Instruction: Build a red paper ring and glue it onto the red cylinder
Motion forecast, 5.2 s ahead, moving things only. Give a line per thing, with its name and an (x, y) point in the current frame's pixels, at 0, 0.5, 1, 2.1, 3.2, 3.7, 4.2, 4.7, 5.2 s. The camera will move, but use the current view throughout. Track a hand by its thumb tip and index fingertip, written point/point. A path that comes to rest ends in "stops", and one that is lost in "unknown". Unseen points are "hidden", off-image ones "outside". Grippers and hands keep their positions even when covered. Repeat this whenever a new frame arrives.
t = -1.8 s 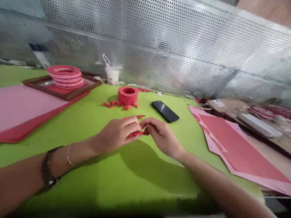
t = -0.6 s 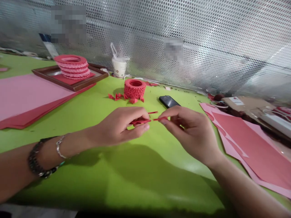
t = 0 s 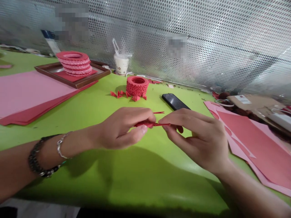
curved red paper strip (unfinished ring): (143, 124) (144, 124) (141, 128) (138, 127) (136, 124) (136, 133) (135, 122) (133, 123) (133, 122)
small folded red paper triangle: (163, 124) (158, 125) (157, 128) (159, 129) (154, 130) (159, 146) (160, 154) (159, 157) hidden
left hand: (146, 125)/(150, 131) (147, 127)/(149, 132) (144, 132)/(144, 136) (145, 133)/(146, 136) (148, 134)/(151, 138) (150, 150)/(146, 149) (154, 165)/(152, 159) (156, 173)/(150, 164) (148, 161)/(143, 158)
right hand: (167, 126)/(155, 129) (164, 128)/(154, 128) (160, 129)/(154, 131) (158, 132)/(155, 133) (163, 135)/(158, 136) (163, 150)/(156, 142) (164, 160)/(158, 142) (163, 162)/(159, 145) (149, 114)/(150, 115)

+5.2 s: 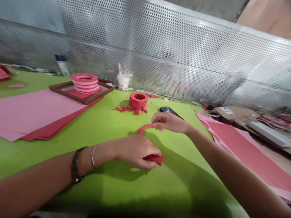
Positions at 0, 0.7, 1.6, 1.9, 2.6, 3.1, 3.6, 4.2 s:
curved red paper strip (unfinished ring): (139, 133) (141, 129) (140, 142) (140, 142) (142, 148) (145, 144) (153, 144) (157, 140)
small folded red paper triangle: (145, 111) (144, 110) (161, 119) (164, 125) (162, 130) (172, 131) (180, 140) (175, 147)
left hand: (154, 166)/(150, 164) (153, 166)/(151, 153) (154, 119)/(154, 126) (156, 123)/(151, 131) (154, 133)/(150, 140) (154, 162)/(157, 146) (153, 150)/(162, 152) (160, 144)/(164, 145)
right hand: (152, 126)/(152, 127) (141, 109)/(142, 109) (159, 120)/(159, 116) (161, 124)/(163, 124) (159, 134)/(159, 132) (169, 132)/(168, 132) (176, 138)/(174, 141) (173, 148)/(170, 150)

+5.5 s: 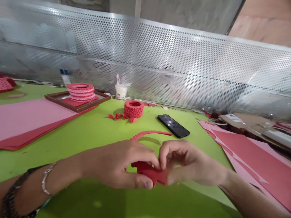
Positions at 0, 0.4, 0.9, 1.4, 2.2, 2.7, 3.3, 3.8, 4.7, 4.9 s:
curved red paper strip (unfinished ring): (135, 141) (137, 143) (131, 140) (131, 139) (131, 139) (130, 139) (131, 140) (143, 145) stops
small folded red paper triangle: (132, 120) (132, 120) (131, 118) (131, 118) (137, 119) (141, 119) (147, 124) (155, 139) (157, 148) (156, 146)
left hand: (154, 188)/(155, 180) (152, 190)/(157, 179) (140, 184)/(133, 175) (138, 177)/(132, 172) (137, 175)/(134, 173) (138, 176)/(134, 170) (139, 171)/(132, 168) (151, 153)/(151, 144) (152, 146)/(143, 154) (154, 146)/(143, 156)
right hand: (166, 185)/(165, 170) (163, 192)/(163, 173) (130, 122)/(130, 120) (130, 121)/(132, 119) (134, 124)/(136, 121) (141, 124)/(140, 122) (145, 126)/(144, 128) (155, 147)/(155, 150) (156, 150)/(151, 142) (154, 149)/(152, 148)

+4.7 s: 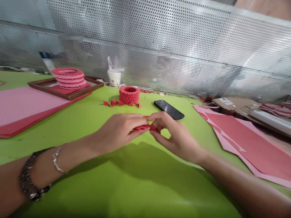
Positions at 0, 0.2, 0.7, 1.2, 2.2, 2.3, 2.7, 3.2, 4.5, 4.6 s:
curved red paper strip (unfinished ring): (140, 127) (140, 127) (141, 127) (145, 131) stops
small folded red paper triangle: (153, 128) (153, 126) (161, 119) (162, 128) (159, 129) (160, 129) (159, 130) (157, 130) (154, 129) (154, 129)
left hand: (149, 127)/(140, 134) (150, 126)/(141, 136) (145, 131)/(146, 138) (149, 133)/(145, 142) (149, 132)/(151, 139) (149, 132)/(151, 139) (149, 133)/(151, 139) (149, 134)/(147, 139) stops
right hand: (152, 130)/(148, 123) (150, 129)/(148, 128) (164, 121)/(158, 120) (159, 130)/(156, 132) (162, 131)/(161, 137) (162, 130)/(160, 137) (160, 132)/(162, 139) (162, 130)/(160, 135) (164, 128)/(161, 133) (164, 128)/(160, 132)

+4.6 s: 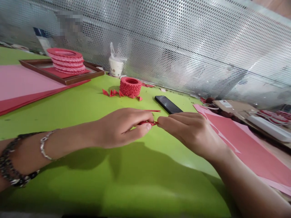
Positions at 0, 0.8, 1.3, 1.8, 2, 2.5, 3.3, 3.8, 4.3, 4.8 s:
curved red paper strip (unfinished ring): (145, 123) (146, 122) (146, 122) (146, 125) (145, 126) (144, 127) (144, 127) (142, 129) (143, 127) (135, 121)
small folded red paper triangle: (156, 123) (158, 122) (158, 122) (158, 125) (157, 126) (157, 128) (158, 128) (159, 130) (156, 129) (159, 139)
left hand: (151, 125)/(147, 132) (152, 123)/(148, 131) (152, 124)/(149, 131) (152, 127)/(148, 134) (152, 129)/(146, 135) (147, 132)/(141, 138) (149, 130)/(147, 138) (145, 133)/(143, 142) (147, 131)/(144, 139) unknown
right hand: (167, 122)/(162, 126) (168, 122)/(162, 127) (169, 122)/(163, 127) (168, 124)/(161, 127) (165, 126)/(161, 129) (165, 129)/(158, 131) (162, 130)/(158, 129) (160, 133)/(156, 133) (163, 131)/(159, 135) (160, 148)/(154, 136)

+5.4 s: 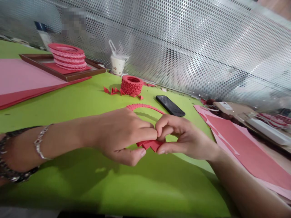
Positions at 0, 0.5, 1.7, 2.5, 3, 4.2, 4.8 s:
curved red paper strip (unfinished ring): (132, 110) (127, 108) (127, 110) (141, 125) (143, 122) (147, 127) (147, 128)
small folded red paper triangle: (157, 145) (152, 142) hidden hidden hidden hidden hidden
small folded red paper triangle: (141, 97) (141, 97) (150, 102) (159, 138) (164, 127) (177, 130) (173, 129)
left hand: (142, 149)/(141, 149) (141, 145)/(140, 144) (141, 134)/(135, 135) (152, 129)/(144, 134) (152, 125)/(149, 130) (150, 130)/(155, 137) (151, 131)/(154, 138)
right hand: (155, 155)/(160, 140) (152, 149)/(155, 137) (151, 101)/(150, 103) (154, 136)/(153, 123) (157, 132)/(157, 135) (174, 132)/(167, 134) (173, 131)/(167, 133)

